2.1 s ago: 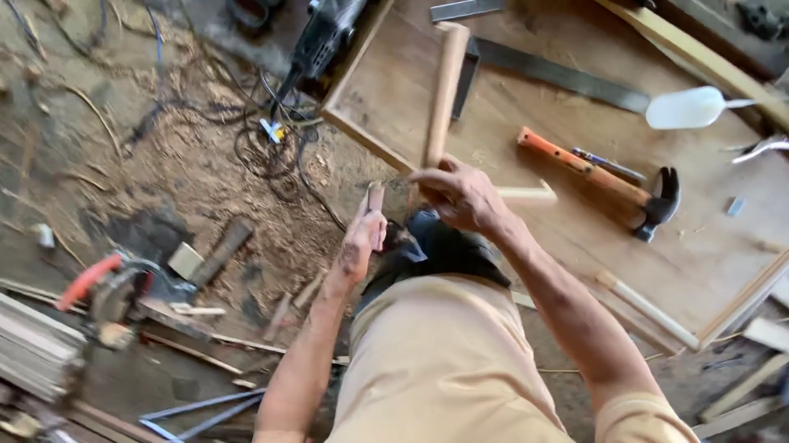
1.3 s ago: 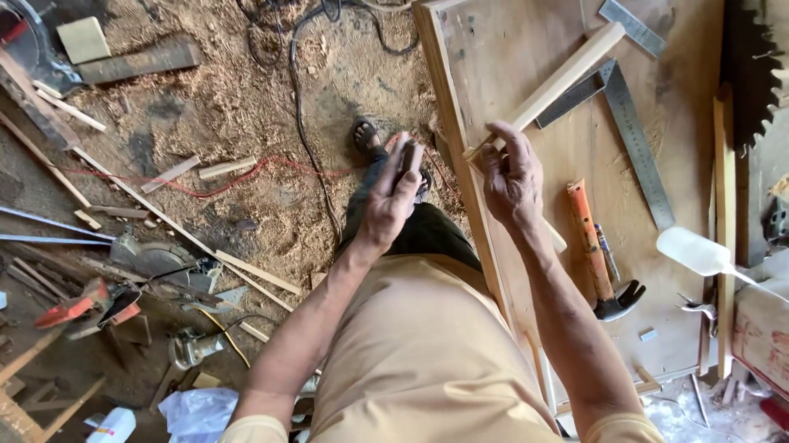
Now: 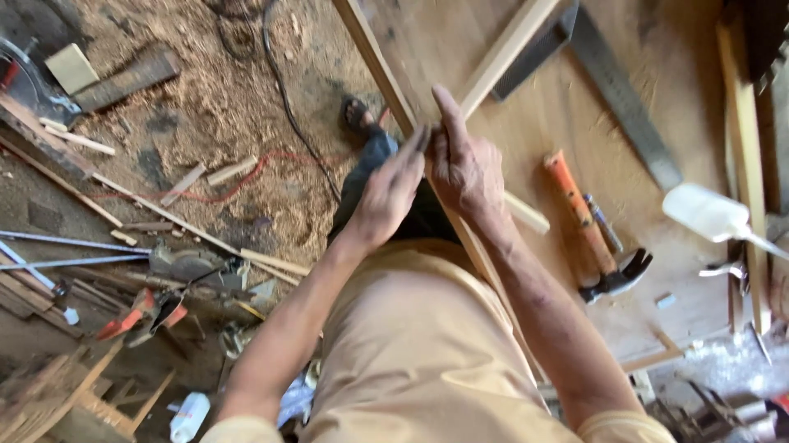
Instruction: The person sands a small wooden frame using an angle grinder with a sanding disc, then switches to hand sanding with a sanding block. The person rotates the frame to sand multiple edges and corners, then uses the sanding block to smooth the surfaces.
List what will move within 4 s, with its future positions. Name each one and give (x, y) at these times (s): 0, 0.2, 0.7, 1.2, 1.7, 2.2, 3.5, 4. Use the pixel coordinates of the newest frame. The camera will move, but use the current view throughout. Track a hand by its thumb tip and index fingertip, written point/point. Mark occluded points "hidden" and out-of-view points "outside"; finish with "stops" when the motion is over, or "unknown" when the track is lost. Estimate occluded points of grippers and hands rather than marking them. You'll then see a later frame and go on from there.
small L-shaped wooden frame: (478, 86) (481, 81) (478, 87) (475, 87) (474, 89) (476, 83) (444, 261) (433, 197)
folded maroon sandpaper block: (420, 141) (380, 164) (415, 159) (416, 158) (410, 166) (414, 161) (282, 230) (392, 315)
left hand: (397, 201)/(405, 165) (386, 189)/(371, 145) (409, 189)/(405, 148) (407, 188)/(409, 151) (404, 192)/(407, 154) (399, 188)/(408, 154) (317, 301)/(225, 227) (419, 373)/(363, 352)
right hand: (440, 133)/(434, 85) (441, 131)/(434, 90) (441, 127)/(435, 84) (444, 131)/(443, 81) (442, 132)/(441, 83) (451, 142)/(444, 76) (465, 200)/(436, 157) (457, 190)/(434, 155)

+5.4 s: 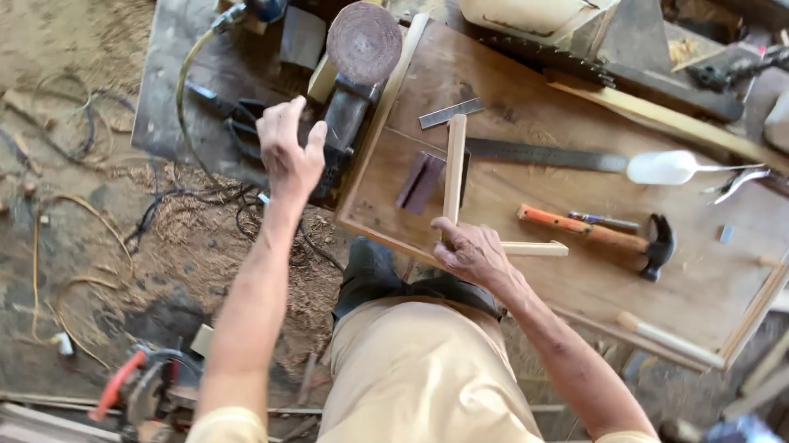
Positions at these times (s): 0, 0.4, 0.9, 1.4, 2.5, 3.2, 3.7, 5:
small L-shaped wooden frame: (452, 191) (448, 208) (439, 228) (439, 228) (432, 226) (431, 228) (430, 230) (461, 263)
angle grinder with sanding disc: (350, 108) (345, 104) (547, 357) (490, 423) (407, 319) (414, 315) (429, 319) (485, 388)
left hand: (323, 124)/(304, 101) (349, 135)/(336, 106) (453, 349)/(469, 306) (428, 382)/(441, 354) (441, 199)/(448, 205) (437, 221)/(447, 206) (435, 223)/(447, 205) (453, 235)/(471, 238)
right hand: (435, 242)/(433, 229) (440, 249)/(459, 216) (558, 360)/(548, 333) (513, 427)/(503, 417) (371, 338)/(420, 344) (380, 329)/(424, 336) (394, 330)/(433, 343) (452, 373)/(462, 373)

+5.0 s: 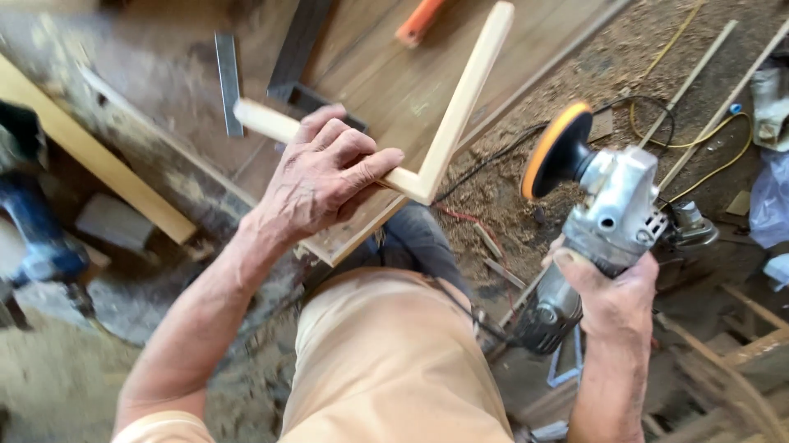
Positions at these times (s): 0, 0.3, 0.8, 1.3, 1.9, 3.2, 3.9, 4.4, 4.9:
small L-shaped wooden frame: (425, 182) (516, 176) (540, 209) (548, 212) (539, 205) (530, 203) (519, 183) (557, 149) (590, 175)
angle grinder with sanding disc: (600, 228) (639, 305) (592, 309) (594, 298) (617, 297) (606, 273) (663, 297) (651, 302) (627, 278)
left hand: (386, 173)/(400, 154) (469, 207)/(498, 170) (502, 233)/(528, 211) (510, 233)/(534, 214) (505, 222)/(531, 203) (500, 218)/(525, 199) (491, 215)/(512, 181) (540, 226)/(554, 187) (577, 252)/(591, 214)
right hand: (555, 253)/(566, 233) (587, 326)/(604, 292) (528, 334)/(545, 309) (532, 320)/(549, 298) (562, 314)/(571, 297) (551, 296)/(566, 283) (574, 281)/(591, 267) (606, 317)/(619, 281) (589, 296)/(587, 255)

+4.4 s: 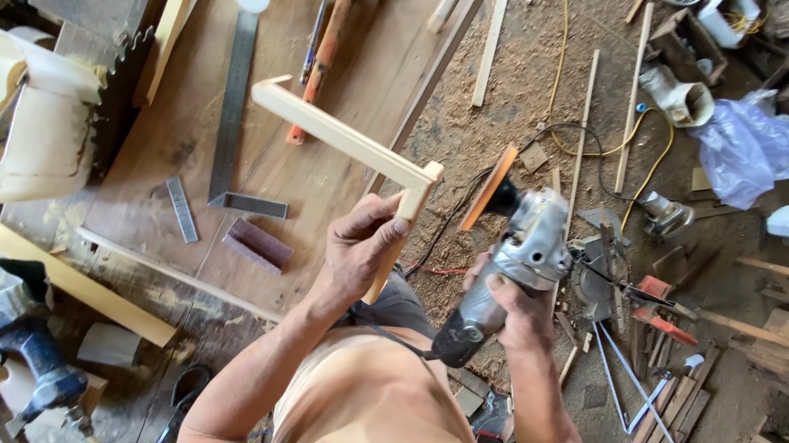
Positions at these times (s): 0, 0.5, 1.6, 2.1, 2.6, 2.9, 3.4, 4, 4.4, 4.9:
small L-shaped wooden frame: (401, 171) (423, 179) (289, 276) (313, 237) (305, 268) (310, 270) (175, 297) (171, 292) (164, 274) (158, 278)
angle grinder with sanding disc: (520, 256) (505, 247) (519, 264) (489, 257) (481, 280) (466, 297) (466, 297) (443, 304) (445, 296) (451, 275)
left hand: (407, 225)/(405, 195) (433, 233)/(428, 203) (232, 296)/(263, 284) (312, 255)/(304, 226) (303, 290)/(304, 264) (310, 291)/(313, 262) (271, 302)/(274, 279) (270, 298)/(276, 276) (244, 315)/(252, 289) (211, 317)/(199, 286)
right hand: (491, 279)/(497, 250) (480, 269)/(476, 241) (506, 293)/(498, 271) (453, 283)/(465, 262) (456, 322)/(461, 303) (441, 343)/(453, 312) (444, 346)/(443, 320) (429, 351)/(432, 319) (428, 346)/(429, 304) (434, 317)/(441, 293)

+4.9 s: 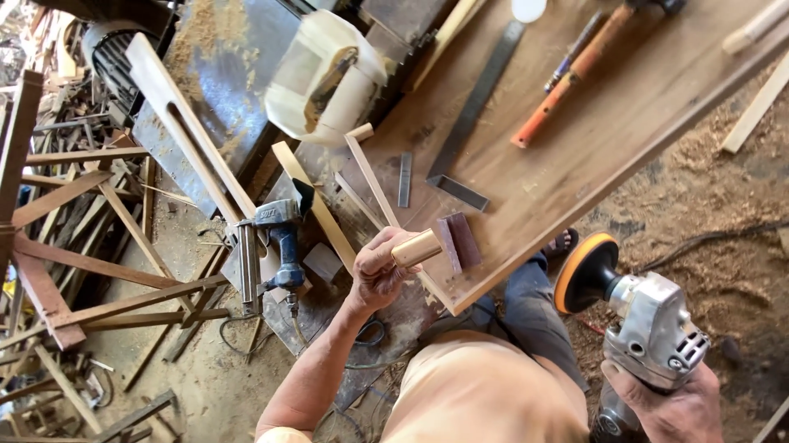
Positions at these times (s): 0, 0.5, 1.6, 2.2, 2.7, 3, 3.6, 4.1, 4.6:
small L-shaped wooden frame: (392, 221) (384, 217) (367, 251) (373, 229) (356, 248) (360, 251) (371, 240) (372, 239) (364, 249)
angle grinder with sanding disc: (648, 332) (652, 318) (612, 321) (605, 309) (603, 305) (610, 303) (608, 299) (599, 297) (597, 301)
left hand: (416, 267)/(415, 239) (415, 264)/(414, 233) (451, 271)/(466, 246) (445, 262)/(462, 244) (441, 257)/(455, 238) (444, 256)/(451, 238) (447, 262)/(458, 244) (448, 259)/(458, 241) (445, 254)/(451, 235)
right hand: (608, 368)/(625, 347) (608, 356)/(626, 333) (575, 356)/(583, 331) (569, 358)/(584, 337) (556, 346)/(572, 326) (569, 344)/(587, 319) (572, 342)/(584, 322) (561, 345)/(577, 323) (558, 329)/(581, 308)

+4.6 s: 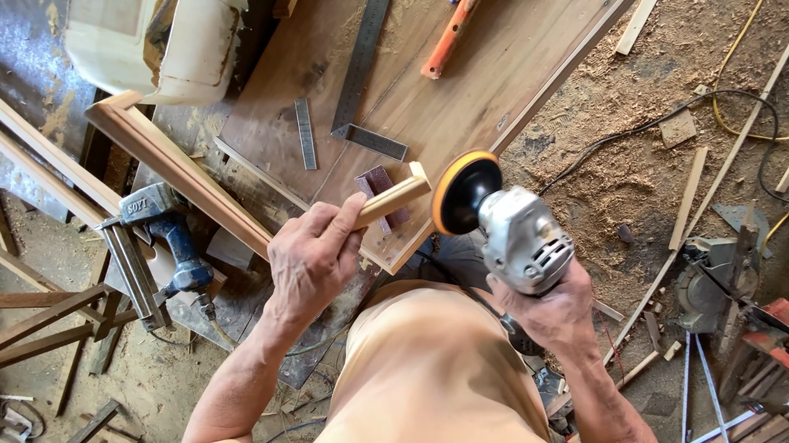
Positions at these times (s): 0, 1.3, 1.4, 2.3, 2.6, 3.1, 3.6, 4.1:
small L-shaped wooden frame: (256, 239) (261, 213) (263, 215) (239, 236) (282, 233) (328, 188) (384, 149) (394, 199)
angle grinder with sanding disc: (520, 241) (512, 256) (510, 255) (567, 248) (594, 244) (629, 245) (609, 237) (574, 245)
left hand: (359, 223)/(361, 201) (348, 239)/(352, 216) (349, 241)/(353, 217) (327, 227)/(353, 210) (374, 243)/(386, 228) (349, 259)/(361, 257) (377, 171)/(388, 147) (379, 201)/(390, 178)
right hand: (488, 276)/(507, 251) (493, 305)/(487, 274) (494, 304)/(491, 267) (535, 287)/(546, 267) (558, 275)/(565, 253) (593, 266)/(607, 250) (574, 266)/(625, 199) (545, 287)/(549, 260)

